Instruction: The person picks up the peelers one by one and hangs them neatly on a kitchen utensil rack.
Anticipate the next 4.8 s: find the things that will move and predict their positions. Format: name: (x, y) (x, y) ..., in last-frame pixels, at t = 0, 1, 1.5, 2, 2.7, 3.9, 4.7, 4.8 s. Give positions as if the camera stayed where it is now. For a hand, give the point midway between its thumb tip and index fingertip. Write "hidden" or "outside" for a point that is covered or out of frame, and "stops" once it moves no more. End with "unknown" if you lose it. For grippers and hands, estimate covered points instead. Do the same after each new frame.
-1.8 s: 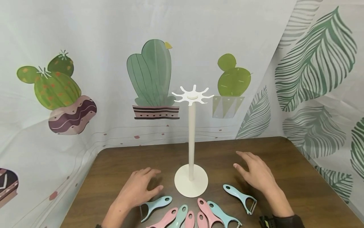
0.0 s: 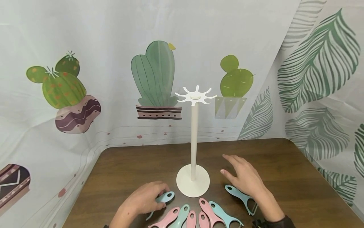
light blue peeler: (161, 199) (165, 189) (168, 183) (171, 176) (172, 167) (174, 151) (173, 133) (173, 131)
left hand: (165, 200) (171, 187) (173, 182) (175, 173) (175, 164) (175, 147) (174, 128) (174, 126)
right hand: (220, 162) (209, 161) (202, 158) (195, 156) (188, 155) (182, 154) (184, 159) (184, 159)

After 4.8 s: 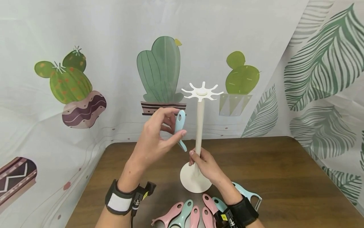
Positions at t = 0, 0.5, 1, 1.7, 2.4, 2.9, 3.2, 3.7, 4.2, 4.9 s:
light blue peeler: (179, 127) (177, 115) (182, 111) (189, 110) (190, 111) stops
left hand: (180, 122) (176, 109) (182, 104) (189, 104) (188, 107) (178, 114) (172, 125) (169, 143) (171, 161) (172, 187)

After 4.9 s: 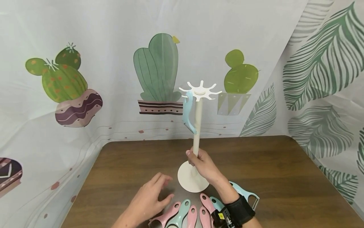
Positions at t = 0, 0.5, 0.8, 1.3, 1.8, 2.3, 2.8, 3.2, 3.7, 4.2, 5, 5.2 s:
pink peeler: (168, 215) (168, 215) (168, 215) (170, 212) (170, 211) (170, 211) (169, 206) (169, 195) (168, 180) (168, 166) (169, 142) (168, 135)
left hand: (169, 187) (168, 199) (168, 202) (171, 207) (171, 211) (171, 210) (170, 203) (170, 192) (168, 176) (168, 161) (168, 138) (166, 131)

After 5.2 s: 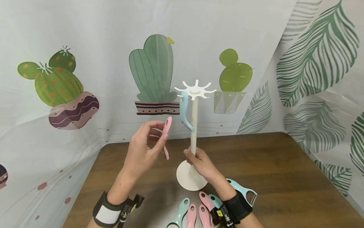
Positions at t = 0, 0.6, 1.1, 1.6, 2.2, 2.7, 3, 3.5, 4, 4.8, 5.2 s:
pink peeler: (164, 134) (166, 116) (167, 106) (169, 103) (173, 105) (176, 105) (176, 106) stops
left hand: (163, 130) (164, 112) (166, 101) (169, 98) (172, 99) (173, 102) (173, 104) (168, 116) (170, 134) (169, 171) (171, 189)

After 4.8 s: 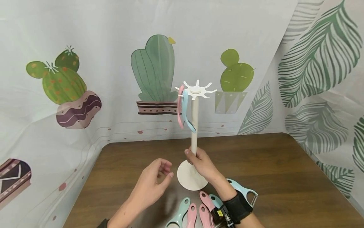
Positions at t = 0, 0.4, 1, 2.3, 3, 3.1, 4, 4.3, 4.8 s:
mint green peeler: (180, 214) (180, 214) (180, 214) (181, 212) (178, 203) (176, 201) (163, 171) (162, 158) (165, 139)
left hand: (169, 170) (172, 188) (178, 206) (181, 210) (178, 201) (176, 198) (163, 168) (162, 155) (164, 137)

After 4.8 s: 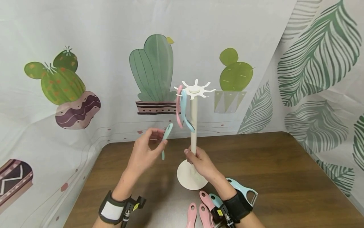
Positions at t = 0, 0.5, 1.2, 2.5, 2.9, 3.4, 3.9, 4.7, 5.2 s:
mint green peeler: (164, 139) (166, 124) (169, 108) (180, 94) (183, 85) (184, 86) (186, 114) stops
left hand: (163, 137) (164, 123) (167, 107) (174, 93) (176, 94) (177, 97) (174, 106) (173, 140) (179, 161)

